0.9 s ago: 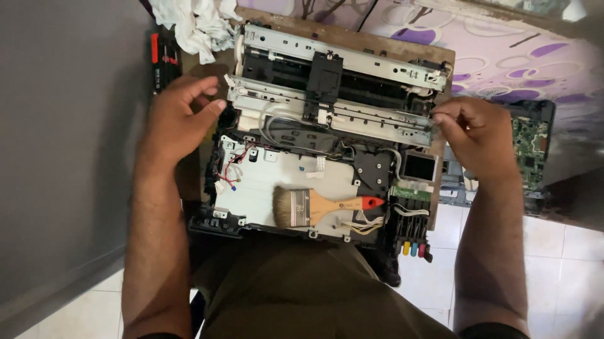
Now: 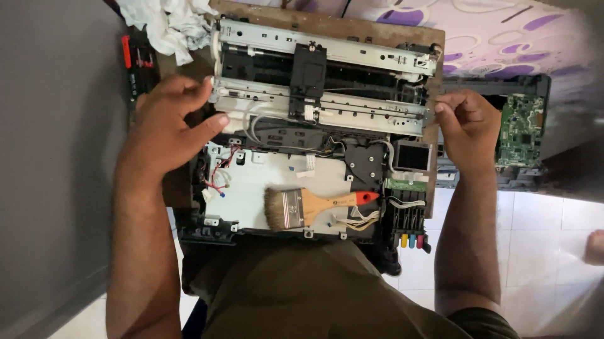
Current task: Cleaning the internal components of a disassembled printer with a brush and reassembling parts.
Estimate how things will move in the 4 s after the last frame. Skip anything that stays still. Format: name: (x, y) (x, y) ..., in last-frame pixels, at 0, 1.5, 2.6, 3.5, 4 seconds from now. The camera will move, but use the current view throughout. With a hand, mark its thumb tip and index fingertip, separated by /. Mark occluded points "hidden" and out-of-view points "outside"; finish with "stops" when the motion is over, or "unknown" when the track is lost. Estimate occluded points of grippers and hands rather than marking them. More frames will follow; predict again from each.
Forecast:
right hand: (439, 102)/(439, 107) (437, 108)/(436, 112) (437, 111)/(438, 116) (438, 112)/(438, 117) (441, 115)/(442, 117)

